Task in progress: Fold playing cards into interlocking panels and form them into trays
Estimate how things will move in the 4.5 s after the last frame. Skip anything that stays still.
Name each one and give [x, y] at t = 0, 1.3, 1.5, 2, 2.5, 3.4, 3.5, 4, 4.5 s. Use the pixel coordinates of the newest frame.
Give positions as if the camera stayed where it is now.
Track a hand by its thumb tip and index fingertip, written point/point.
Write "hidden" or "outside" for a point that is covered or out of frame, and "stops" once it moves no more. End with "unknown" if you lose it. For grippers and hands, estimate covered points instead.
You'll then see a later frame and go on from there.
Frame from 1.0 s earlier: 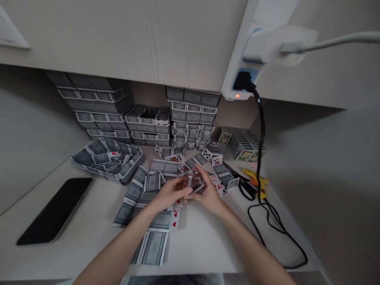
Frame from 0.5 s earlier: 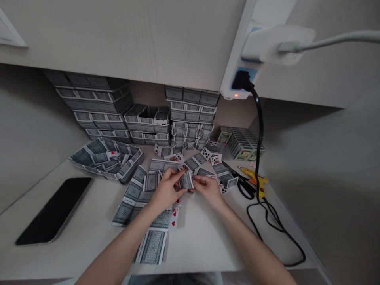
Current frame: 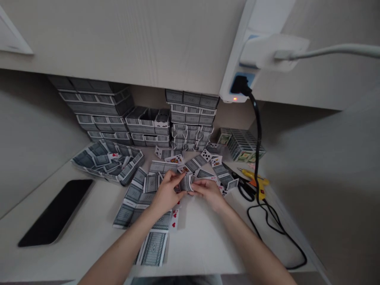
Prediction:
folded grey-backed card (start of strip): [188, 183] [182, 171] [161, 165] [165, 177] [170, 180] [168, 178] [169, 179] [170, 178] [173, 168]
red diamond playing card: hidden hidden hidden [202, 186] [203, 177] [204, 170] [209, 169] [203, 171] [196, 173]
left hand: [183, 192]/[187, 174] [182, 181]/[175, 162] [167, 171]/[154, 157] [161, 181]/[164, 165] [173, 179]/[177, 173] [169, 178]/[170, 169] [167, 181]/[164, 168] [170, 180]/[168, 170] [170, 172]/[168, 167]
right hand: [192, 186]/[192, 185] [197, 179]/[193, 175] [200, 179]/[198, 174] [198, 196]/[198, 179] [197, 184]/[200, 170] [213, 172]/[216, 166] [216, 171]/[218, 166] [211, 170]/[211, 173] [201, 177]/[204, 171]

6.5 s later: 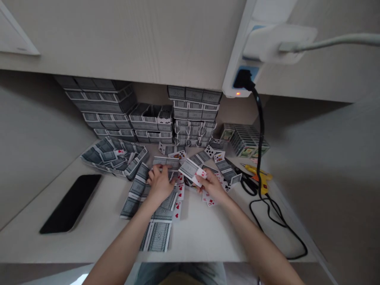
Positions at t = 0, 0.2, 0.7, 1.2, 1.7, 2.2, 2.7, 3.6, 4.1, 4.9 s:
folded grey-backed card (start of strip): [189, 169] [192, 165] [180, 176] [174, 173] [170, 169] [173, 171] [173, 171] [179, 177] [166, 166] [169, 168]
red diamond playing card: [200, 177] [199, 178] [191, 186] [186, 178] [184, 169] [188, 171] [186, 169] hidden hidden hidden
folded grey-backed card: [172, 176] [174, 172] [184, 176] [194, 180] [198, 169] [199, 172] [198, 172] [194, 178] [180, 161] [183, 165]
left hand: [174, 178]/[170, 169] [179, 174]/[177, 167] [192, 187]/[189, 174] [176, 168]/[180, 168] [174, 168]/[171, 164] [178, 170]/[174, 167] [176, 169]/[172, 166] [181, 173]/[180, 169] [166, 162]/[162, 159] [170, 165]/[167, 162]
right hand: [198, 177]/[200, 176] [199, 174]/[196, 174] [196, 180]/[192, 180] [197, 176]/[196, 176] [202, 173]/[203, 170] [199, 175]/[201, 172] [200, 174]/[202, 172] [195, 178]/[196, 174] [192, 191]/[195, 169] [212, 168]/[211, 169]

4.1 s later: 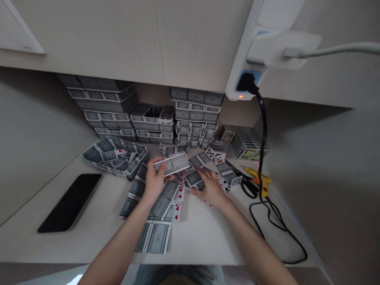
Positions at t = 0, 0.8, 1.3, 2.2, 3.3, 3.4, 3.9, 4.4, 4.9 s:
folded grey-backed card (start of strip): [166, 166] [169, 168] [170, 171] [171, 173] [172, 173] [173, 173] [176, 175] [176, 176] [187, 158]
folded grey-backed card: [180, 162] [183, 166] [184, 168] [185, 174] [186, 176] [186, 175] [189, 177] [190, 178] [199, 166]
red diamond playing card: hidden [207, 166] [203, 167] [201, 174] [202, 177] [202, 177] [204, 178] [203, 178] [210, 172]
left hand: [167, 163]/[163, 160] [171, 165]/[168, 162] [173, 167]/[169, 164] [174, 168]/[170, 163] [179, 174]/[173, 164] [179, 174]/[173, 164] [179, 175]/[174, 166] [180, 174]/[177, 167] [173, 201]/[175, 176]
right hand: [192, 192]/[195, 170] [213, 169]/[211, 171] [208, 172]/[211, 161] [205, 177]/[204, 168] [203, 178]/[202, 176] [203, 178]/[202, 175] [203, 178]/[203, 177] [199, 179]/[199, 178] [206, 172]/[205, 172]

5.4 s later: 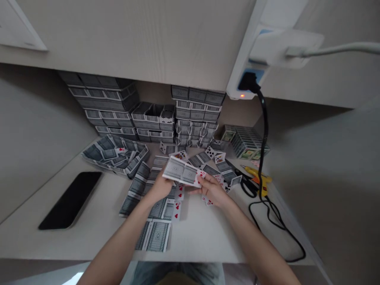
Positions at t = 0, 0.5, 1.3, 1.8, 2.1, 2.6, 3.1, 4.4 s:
folded grey-backed card (start of strip): [176, 169] [171, 190] [168, 167] [169, 169] [171, 173] [171, 176] [171, 177] [188, 175]
folded grey-backed card: [189, 175] [186, 184] [181, 164] [183, 167] [185, 172] [185, 176] [185, 178] [197, 190]
red diamond playing card: [200, 179] [198, 180] [193, 161] [195, 164] [197, 170] [197, 174] [197, 178] hidden
folded grey-backed card: hidden hidden [207, 169] [205, 170] [207, 172] [209, 175] [207, 178] [205, 205]
left hand: [178, 173]/[181, 166] [173, 165]/[192, 174] [175, 168]/[173, 163] [176, 170]/[175, 164] [179, 174]/[179, 169] [179, 177]/[180, 172] [179, 178]/[180, 173] [175, 167]/[176, 163]
right hand: [199, 177]/[194, 175] [199, 179]/[194, 178] [209, 170]/[215, 165] [208, 171]/[210, 165] [210, 171]/[211, 164] [204, 176]/[204, 165] [201, 180]/[201, 171] [194, 184]/[193, 182]

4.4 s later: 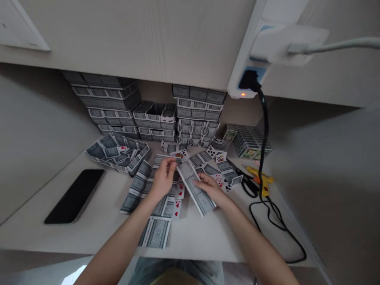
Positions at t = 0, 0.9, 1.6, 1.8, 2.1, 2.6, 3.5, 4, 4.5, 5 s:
folded grey-backed card: [197, 188] [198, 190] [192, 191] [191, 191] [191, 191] [191, 190] [190, 189] [189, 190] [188, 192] [187, 193]
folded grey-backed card: [205, 204] [202, 207] [194, 207] [193, 207] [194, 206] [195, 206] [194, 206] [194, 206] [192, 207] [191, 209]
left hand: [175, 165]/[176, 162] [177, 189]/[179, 176] [177, 189]/[179, 177] unknown
right hand: [194, 183]/[193, 181] [199, 177]/[200, 179] [194, 178]/[195, 171] [193, 178]/[195, 166] [192, 178]/[193, 166] [191, 177]/[191, 167] [192, 177]/[191, 165] [190, 176]/[190, 164] [189, 184]/[193, 167] [188, 185]/[191, 166]

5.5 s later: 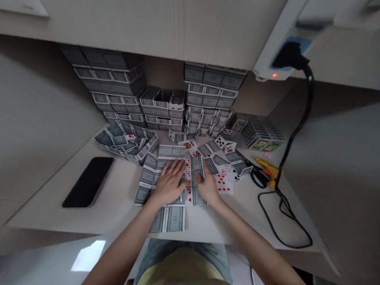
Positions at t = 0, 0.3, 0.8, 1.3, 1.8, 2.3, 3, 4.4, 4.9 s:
right hand: [198, 174]/[203, 159] [196, 173]/[199, 159] [198, 162]/[198, 165] [202, 163]/[204, 167] [202, 164]/[205, 166] [202, 164]/[200, 162] [199, 166]/[201, 160] [199, 158]/[197, 155] [196, 158]/[195, 153]

